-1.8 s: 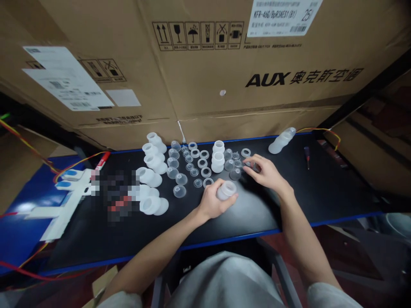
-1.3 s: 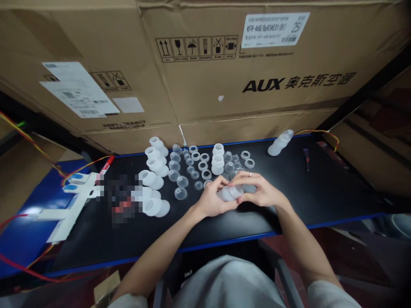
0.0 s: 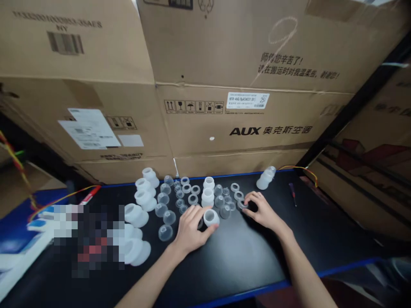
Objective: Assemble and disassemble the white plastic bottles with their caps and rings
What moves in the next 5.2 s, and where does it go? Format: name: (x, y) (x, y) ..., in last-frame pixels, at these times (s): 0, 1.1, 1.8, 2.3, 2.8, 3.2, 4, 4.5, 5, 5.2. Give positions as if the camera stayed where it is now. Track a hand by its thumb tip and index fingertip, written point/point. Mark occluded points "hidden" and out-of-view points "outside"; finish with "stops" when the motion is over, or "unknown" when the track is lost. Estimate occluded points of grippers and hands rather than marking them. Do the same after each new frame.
white plastic bottle: (210, 220) (206, 205) (202, 210) stops
white plastic bottle: (264, 181) (264, 188) (218, 234) (227, 268) (210, 227) (219, 245) (221, 247) (221, 263) outside outside
clear dome cap: (271, 171) (285, 185) (241, 240) (306, 212) (226, 218) stops
translucent screw ring: (242, 204) (238, 195) stops
translucent screw ring: (268, 175) (277, 186) (231, 237) (237, 257) (215, 216) (231, 241) (233, 245) (241, 251) outside outside
clear silicone nipple: hidden hidden hidden hidden hidden (239, 241) (234, 217) stops
left hand: (214, 222)/(211, 209) (204, 216)/(207, 218) (215, 234)/(219, 223) (222, 288)/(227, 267) (210, 238)/(216, 226) (229, 268)/(225, 245) (230, 263)/(227, 243) (220, 263)/(230, 281) outside outside
right hand: (242, 209)/(245, 206) (260, 188)/(288, 179) (229, 239)/(232, 227) (295, 223)/(300, 206) (228, 224)/(230, 209) (235, 231)/(246, 249) (236, 252)/(234, 241) (253, 252)/(238, 249) unknown

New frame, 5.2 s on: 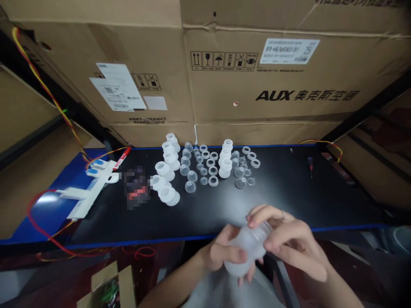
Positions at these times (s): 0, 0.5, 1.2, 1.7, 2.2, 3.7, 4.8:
white plastic bottle: (243, 252) (232, 262) (224, 185) (224, 169) (227, 167) (228, 165) (229, 164)
translucent screw ring: (260, 234) (296, 199) (269, 189) (259, 174) (253, 162) hidden hidden
translucent screw ring: (246, 150) (246, 150) (246, 150) (246, 150) (246, 150) (255, 150) (256, 149)
translucent screw ring: (252, 156) (252, 156) (252, 156) (252, 156) (252, 156) (263, 149) (264, 149)
left hand: (245, 261)/(255, 265) (229, 252)/(241, 272) (227, 192)/(220, 182) (227, 177)/(219, 172) (230, 178)/(221, 169) (220, 173)/(224, 162) (227, 175)/(228, 159)
right hand: (276, 252)/(265, 256) (296, 206)/(296, 200) (267, 191)/(268, 186) (261, 178)/(260, 177) (255, 164)/(255, 162) (258, 152)/(254, 149) (259, 160)/(258, 158)

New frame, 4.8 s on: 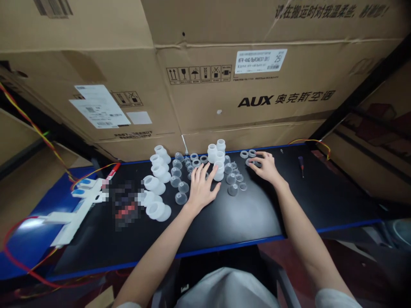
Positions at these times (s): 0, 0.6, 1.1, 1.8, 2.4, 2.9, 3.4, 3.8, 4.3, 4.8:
translucent screw ring: (250, 162) (250, 161) (250, 162) (223, 191) (218, 182) (220, 185) (221, 185) (223, 183) (219, 183) (217, 183)
clear silicone nipple: (240, 178) (240, 178) hidden hidden (229, 175) (223, 182) (222, 185) (222, 182) (219, 182) (217, 183)
left hand: (217, 183)/(217, 166) (217, 182)/(215, 167) (213, 180)/(213, 166) (224, 193)/(223, 182) (219, 185)/(217, 177) (218, 188)/(222, 181) (218, 193)/(225, 184) (221, 195)/(226, 185) (216, 185)/(216, 183) (218, 185)/(216, 183)
right hand: (249, 163)/(248, 162) (240, 176)/(240, 175) (250, 162)/(250, 161) (226, 181)/(225, 187) (229, 174)/(229, 173) (221, 184)/(221, 173) (220, 185)/(223, 186) (221, 183)/(228, 186) (221, 187)/(222, 185) (219, 185)/(219, 183)

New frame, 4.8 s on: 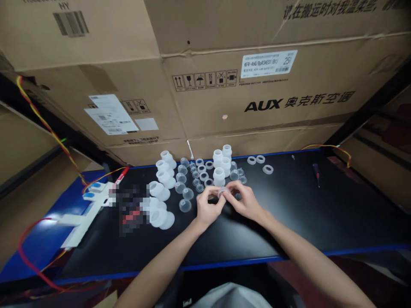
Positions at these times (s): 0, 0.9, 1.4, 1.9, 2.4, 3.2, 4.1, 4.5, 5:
white plastic bottle: (219, 177) (219, 177) (222, 189) (219, 202) (218, 200) (217, 201) (221, 197) (224, 194) (259, 162)
translucent screw ring: (223, 192) (232, 174) (231, 180) (231, 190) (230, 187) (231, 191) (234, 189) (234, 186) (276, 158)
clear silicone nipple: (223, 191) (232, 171) (235, 178) (237, 186) (236, 183) (237, 187) (239, 186) (239, 183) (285, 157)
left hand: (224, 193)/(221, 191) (232, 200)/(228, 180) (224, 198)/(227, 187) (218, 201)/(226, 192) (217, 196)/(226, 190) (219, 200)/(228, 193) (229, 204)/(230, 189) (224, 196)/(228, 184) (231, 202)/(233, 188)
right hand: (225, 194)/(225, 192) (235, 181)/(237, 170) (233, 187)/(231, 176) (236, 195)/(230, 184) (235, 189)/(238, 193) (232, 197)/(228, 179) (235, 191)/(235, 170) (234, 188)/(237, 173) (274, 157)/(288, 152)

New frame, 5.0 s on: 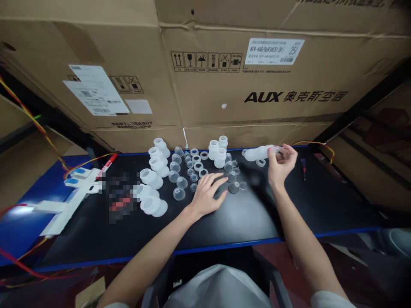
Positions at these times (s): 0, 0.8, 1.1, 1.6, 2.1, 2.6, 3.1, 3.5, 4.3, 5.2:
white plastic bottle: (255, 154) (275, 154) (270, 155) (247, 162) (236, 173) (231, 178) (237, 177) (249, 156) (270, 153) (270, 153)
clear dome cap: (234, 187) (218, 183) (216, 177) (213, 170) (214, 175) (209, 183) (215, 181) (242, 147) (278, 144) (278, 144)
translucent screw ring: (271, 151) (280, 149) (275, 149) (236, 156) (222, 173) (218, 180) (223, 179) (245, 150) (275, 147) (275, 147)
translucent screw ring: (261, 163) (261, 163) (261, 163) (261, 163) (261, 163) (261, 163) (261, 163) (261, 163) (261, 163) (253, 168)
clear silicone nipple: (279, 151) (281, 146) (277, 145) (230, 154) (215, 175) hidden hidden hidden hidden hidden
left hand: (225, 191)/(228, 178) (218, 184)/(218, 182) (213, 181)/(216, 177) (212, 176)/(208, 166) (216, 182)/(214, 171) (214, 180)/(212, 189) (221, 186)/(219, 174) (223, 188)/(220, 171) (228, 198)/(231, 190) (228, 198)/(231, 190)
right hand: (269, 150)/(282, 146) (266, 154)/(281, 146) (258, 159)/(267, 154) (239, 169)/(244, 157) (231, 183)/(230, 167) (229, 184)/(226, 174) (230, 186)/(228, 172) (246, 163)/(249, 153) (260, 158)/(260, 156) (247, 167)/(248, 167)

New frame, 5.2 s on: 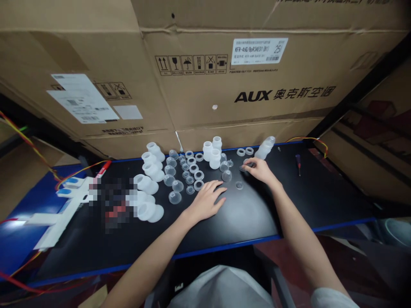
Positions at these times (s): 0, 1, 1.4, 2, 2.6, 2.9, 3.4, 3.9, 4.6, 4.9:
translucent screw ring: (246, 167) (216, 178) (210, 174) (215, 180) (220, 183) (220, 186) (219, 183) (217, 183) (211, 187) (208, 183)
clear silicone nipple: (239, 185) (231, 173) (229, 173) (221, 181) (220, 183) (218, 185) (218, 183) (217, 182) (210, 185) (209, 182)
left hand: (224, 198)/(227, 190) (214, 181)/(210, 180) (208, 175)/(210, 175) (216, 185)/(212, 170) (220, 191)/(214, 178) (221, 195)/(210, 182) (221, 187)/(216, 185) (215, 184)/(213, 184) (215, 187)/(206, 187) (212, 183)/(204, 182)
right hand: (242, 166)/(244, 166) (233, 167)/(233, 166) (232, 172)/(226, 169) (219, 180)/(222, 176) (221, 184)/(221, 183) (220, 184)/(223, 186) (220, 183)/(220, 183) (217, 183)/(216, 183) (217, 195)/(209, 186) (214, 190)/(207, 181)

